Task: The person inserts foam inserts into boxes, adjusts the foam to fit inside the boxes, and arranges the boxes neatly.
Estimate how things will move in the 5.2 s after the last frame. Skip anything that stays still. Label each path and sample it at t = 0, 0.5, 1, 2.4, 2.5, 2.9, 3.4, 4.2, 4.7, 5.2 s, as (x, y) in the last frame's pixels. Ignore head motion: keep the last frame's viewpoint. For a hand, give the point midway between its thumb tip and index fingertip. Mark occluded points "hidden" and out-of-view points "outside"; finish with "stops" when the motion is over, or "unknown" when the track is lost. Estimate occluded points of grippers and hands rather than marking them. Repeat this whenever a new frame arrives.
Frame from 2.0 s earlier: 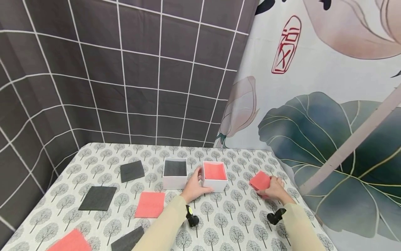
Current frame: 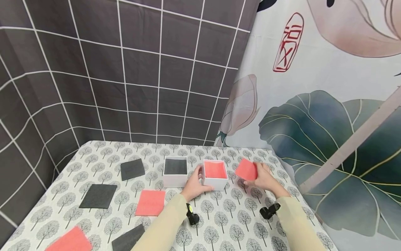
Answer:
red foam square: (246, 170) (241, 168) (234, 165) (216, 166) (216, 166) (215, 167) stops
right hand: (252, 173) (247, 170) (240, 168) (222, 168) (222, 168) (221, 169) (219, 171) (221, 165) (225, 166) (224, 169)

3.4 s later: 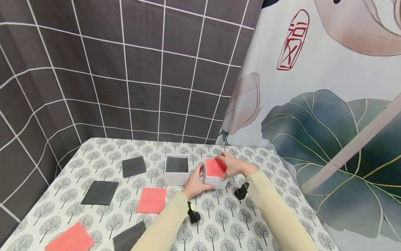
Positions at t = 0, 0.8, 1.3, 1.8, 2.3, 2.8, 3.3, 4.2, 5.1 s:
right hand: (220, 170) (222, 164) (227, 165) (225, 168) (225, 169) (223, 170) (220, 168) (209, 167) (209, 168)

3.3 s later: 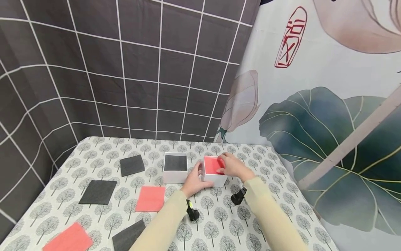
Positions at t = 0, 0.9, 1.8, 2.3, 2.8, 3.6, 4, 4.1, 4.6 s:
left hand: (210, 172) (211, 172) (211, 172) (210, 170) (212, 169) (206, 177) (182, 183) (176, 186) (163, 207)
right hand: (218, 166) (208, 166) (208, 166) (212, 159) (219, 158) (224, 166) (225, 168) stops

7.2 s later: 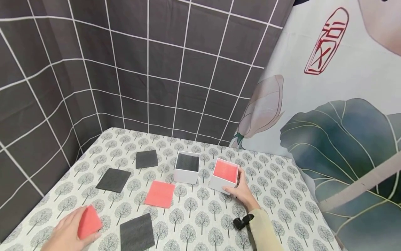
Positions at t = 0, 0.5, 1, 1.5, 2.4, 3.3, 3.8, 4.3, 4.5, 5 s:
red foam square: (90, 222) (91, 219) (95, 212) (104, 206) (128, 198) (157, 198) (170, 198) (183, 197) (189, 195) (203, 192)
left hand: (94, 221) (96, 217) (100, 210) (109, 205) (134, 197) (162, 196) (175, 196) (189, 196) (195, 195) (209, 191)

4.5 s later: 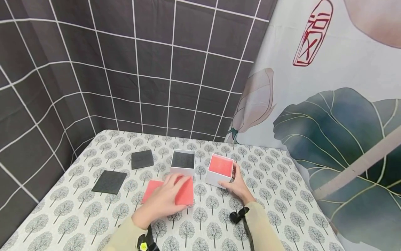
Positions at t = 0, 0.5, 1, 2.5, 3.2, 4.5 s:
red foam square: (185, 191) (198, 187) (210, 179) (223, 169) stops
left hand: (191, 191) (205, 186) (216, 180) (230, 170) stops

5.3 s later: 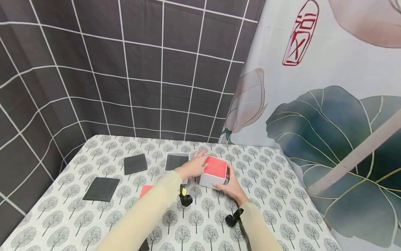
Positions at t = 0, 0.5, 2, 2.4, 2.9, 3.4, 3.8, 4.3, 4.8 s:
red foam square: (146, 190) (146, 190) (146, 190) (146, 190) (146, 190) (146, 190) (146, 190) (148, 201) (152, 197)
left hand: (212, 159) (212, 163) (208, 166) (202, 170) (189, 174) (169, 178) (160, 187) (156, 200) (156, 199)

